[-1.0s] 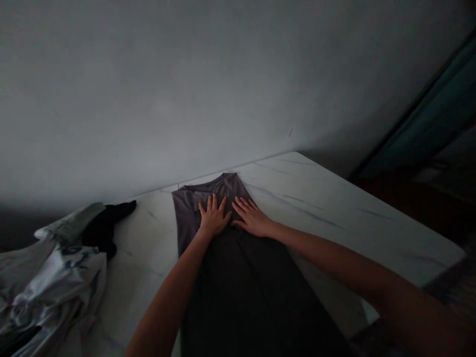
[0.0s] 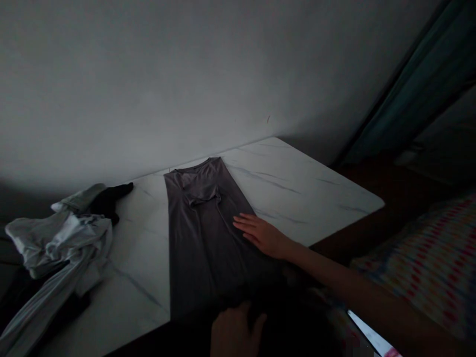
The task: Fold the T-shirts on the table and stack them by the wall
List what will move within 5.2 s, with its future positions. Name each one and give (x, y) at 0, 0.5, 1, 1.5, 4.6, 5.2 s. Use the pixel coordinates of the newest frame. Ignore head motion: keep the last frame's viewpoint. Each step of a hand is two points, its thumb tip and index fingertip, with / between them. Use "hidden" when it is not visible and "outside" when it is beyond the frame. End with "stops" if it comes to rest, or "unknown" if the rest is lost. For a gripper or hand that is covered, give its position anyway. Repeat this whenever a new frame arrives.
dark gray T-shirt: (212, 246) (214, 244) (215, 244) (209, 244) (195, 212) (204, 196)
left hand: (255, 311)/(251, 303) (255, 293)/(261, 315) (255, 293)/(261, 312) (185, 239)/(191, 230) (137, 235)/(143, 231) (172, 167)/(170, 172)
right hand: (244, 236)/(232, 226) (235, 229)/(226, 217) (225, 242)/(220, 221) (219, 227)/(212, 213) (246, 189)/(247, 193) (214, 157)/(214, 158)

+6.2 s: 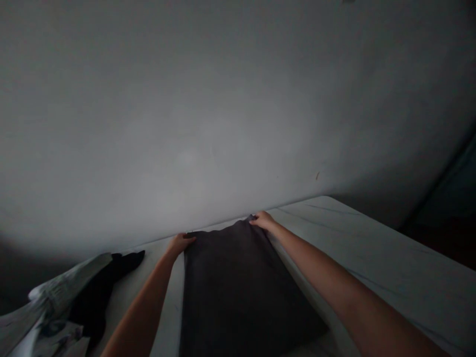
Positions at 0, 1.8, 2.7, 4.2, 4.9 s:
dark gray T-shirt: (239, 293) (406, 270) (336, 248) (344, 233) (344, 233)

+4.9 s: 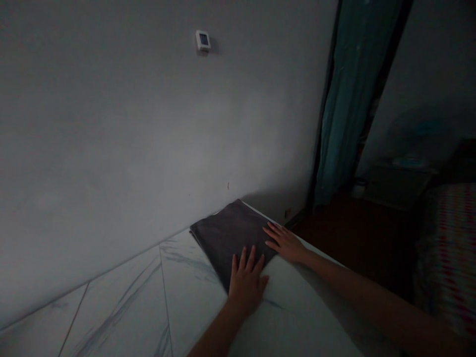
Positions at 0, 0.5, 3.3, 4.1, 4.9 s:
left hand: (269, 275)/(265, 254) (252, 249)/(242, 234) unknown
right hand: (265, 244)/(262, 230) (247, 228)/(245, 217) unknown

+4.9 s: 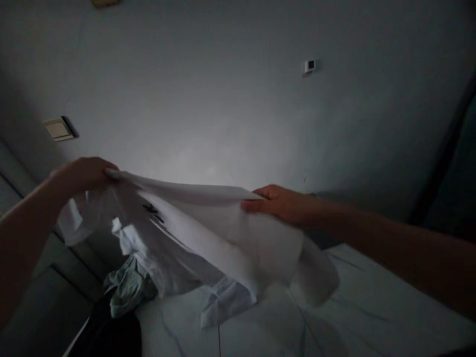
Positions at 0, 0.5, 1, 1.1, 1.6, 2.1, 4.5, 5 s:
white printed T-shirt: (201, 238) (189, 296) (234, 296) (230, 301) (223, 293) (226, 261) (217, 259) (215, 248)
left hand: (123, 181)/(120, 181) (251, 195)/(253, 195) (202, 244)/(196, 240) (189, 253)/(180, 254) (188, 258)/(186, 263) (144, 195)/(156, 201) outside unknown

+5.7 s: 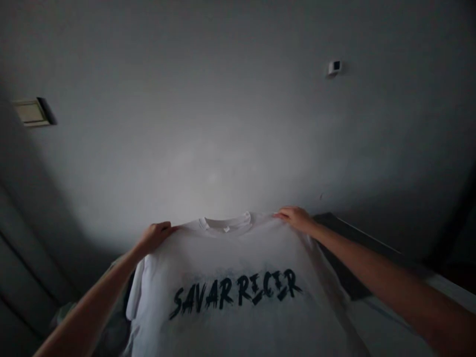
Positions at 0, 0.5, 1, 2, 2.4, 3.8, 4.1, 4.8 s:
white printed T-shirt: (238, 307) (236, 298) (237, 301) outside outside outside outside outside
left hand: (177, 228)/(167, 237) (190, 235)/(186, 240) (202, 235)/(202, 232) unknown
right hand: (274, 214)/(282, 222) (263, 222)/(267, 224) (253, 225)/(252, 223) outside unknown

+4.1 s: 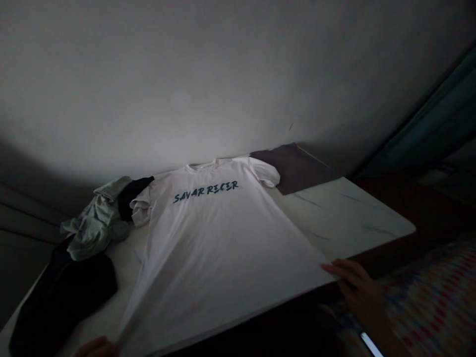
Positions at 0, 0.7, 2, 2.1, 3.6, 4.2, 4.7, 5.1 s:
white printed T-shirt: (216, 243) (216, 235) (221, 196) (219, 193) (215, 192) (214, 205) (209, 208) (204, 211)
right hand: (337, 274)/(322, 267) (277, 231)/(268, 228) (257, 173)/(252, 164) unknown

